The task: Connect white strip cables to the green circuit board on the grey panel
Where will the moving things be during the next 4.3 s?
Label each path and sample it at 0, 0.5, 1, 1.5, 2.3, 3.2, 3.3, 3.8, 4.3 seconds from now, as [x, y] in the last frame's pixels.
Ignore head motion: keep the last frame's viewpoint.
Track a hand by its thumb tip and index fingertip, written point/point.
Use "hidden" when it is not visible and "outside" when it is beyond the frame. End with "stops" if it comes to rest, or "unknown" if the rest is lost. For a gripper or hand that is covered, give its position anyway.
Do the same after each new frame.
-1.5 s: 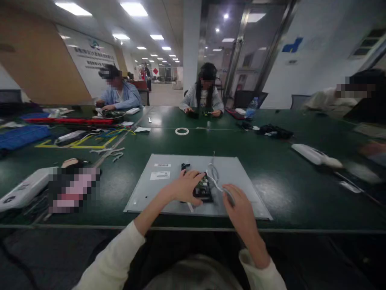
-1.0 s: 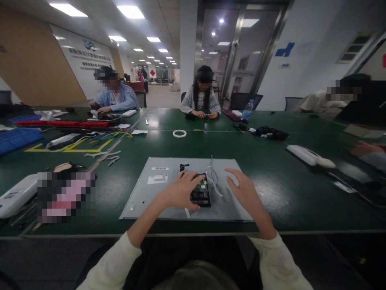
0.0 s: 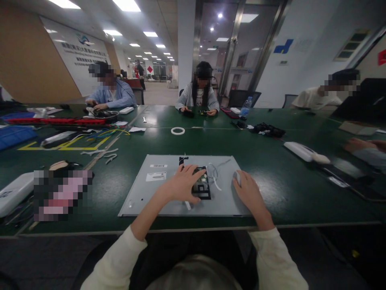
left hand: [199, 202]/[207, 171] [199, 201]/[205, 175] [189, 171]/[188, 159] [178, 163]/[176, 161] [180, 163]/[181, 164] [181, 163]/[179, 168] [180, 164]/[178, 168] [177, 166]/[177, 168] [178, 167]/[177, 169]
right hand: [236, 180]/[235, 173] [233, 179]/[234, 170] [232, 176]/[231, 167] [208, 167]/[202, 164] [192, 156]/[189, 157] [188, 162]/[187, 163] [189, 162]/[188, 163] [189, 165]/[188, 166] [187, 166]/[189, 167]

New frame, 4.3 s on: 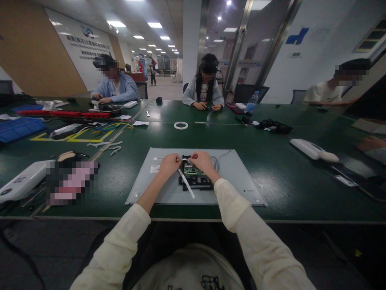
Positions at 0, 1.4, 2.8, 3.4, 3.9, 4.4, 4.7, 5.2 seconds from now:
left hand: [180, 160]/[179, 163] [180, 158]/[178, 161] [178, 161]/[179, 158] [173, 161]/[177, 159] [172, 161]/[178, 159] [184, 164]/[183, 166] [181, 171]/[182, 172] [179, 173]/[182, 172]
right hand: [189, 159]/[191, 161] [189, 157]/[191, 158] [197, 158]/[189, 159] [199, 159]/[194, 161] [200, 157]/[195, 159] [197, 157]/[193, 160] [195, 160]/[192, 163] [194, 161]/[191, 163]

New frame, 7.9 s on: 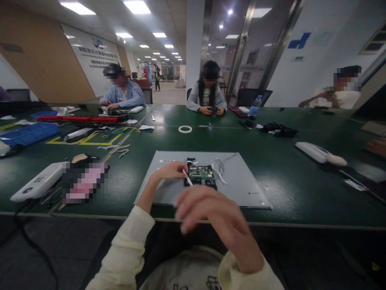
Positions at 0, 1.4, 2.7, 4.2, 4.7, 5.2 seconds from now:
long white strip cable: [188, 178] [188, 179] [194, 185] stops
curved white strip cable: [219, 175] [219, 175] [221, 174] [225, 178] stops
left hand: [186, 177]/[187, 175] [186, 175]/[187, 174] [217, 181]/[219, 179] [221, 177]/[219, 177] stops
right hand: [198, 223]/[181, 219] [190, 196]/[184, 185] [230, 183]/[224, 181] [230, 186]/[221, 183] [230, 186]/[224, 185] [230, 186]/[224, 186]

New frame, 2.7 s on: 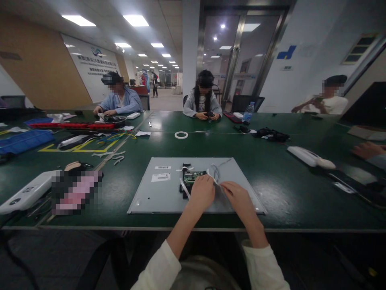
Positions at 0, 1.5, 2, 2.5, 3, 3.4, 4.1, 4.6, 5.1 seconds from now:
grey metal panel: [194, 184] [194, 184] [194, 184] [194, 184] [194, 184] [194, 184] [194, 184] [195, 181] [230, 173]
green circuit board in black frame: [194, 181] [194, 181] [194, 181] [194, 181] [194, 181] [194, 181] [194, 181] [196, 179] [221, 165]
curved white strip cable: [214, 180] [219, 184] [219, 185] [220, 184] [220, 184] [220, 184] [209, 176] [209, 176] hidden
left hand: [211, 186]/[214, 185] [216, 183]/[214, 182] [215, 183]/[215, 180] [217, 184]/[216, 182] [217, 183]/[217, 182] [217, 183]/[217, 183] [176, 187]/[178, 179] [171, 188]/[173, 179] [173, 189]/[175, 180]
right hand: [224, 188]/[219, 186] [224, 192]/[216, 189] [224, 192]/[218, 190] [224, 191]/[219, 192] [224, 191]/[219, 190] [224, 191]/[219, 190] [209, 208]/[203, 190] [200, 210]/[198, 187] [213, 179]/[220, 169]

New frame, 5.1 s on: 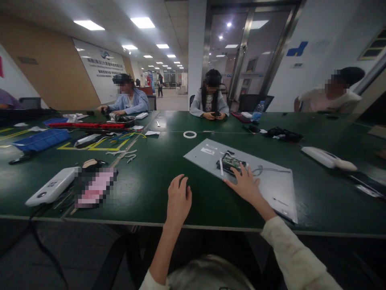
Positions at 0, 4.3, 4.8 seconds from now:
grey metal panel: [242, 173] [287, 166] [287, 166]
green circuit board in black frame: [234, 165] [270, 158] [273, 153]
left hand: [188, 188]/[189, 179] [193, 193]/[196, 187] [194, 194]/[197, 187]
right hand: [226, 179]/[232, 169] [277, 156]/[279, 156] unknown

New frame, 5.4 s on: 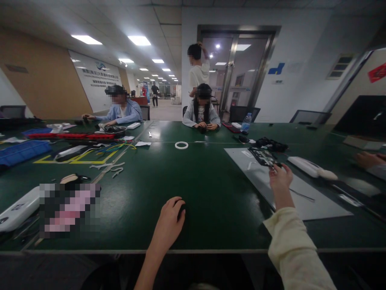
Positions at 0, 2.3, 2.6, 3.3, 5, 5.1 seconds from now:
green circuit board in black frame: [264, 157] [196, 181] [194, 182] [194, 180] hidden [195, 181]
long white strip cable: hidden hidden [261, 165] [183, 185] hidden [185, 190]
left hand: [183, 212]/[186, 204] [205, 196]/[205, 177] [204, 195]/[204, 177] [196, 187]/[202, 178] unknown

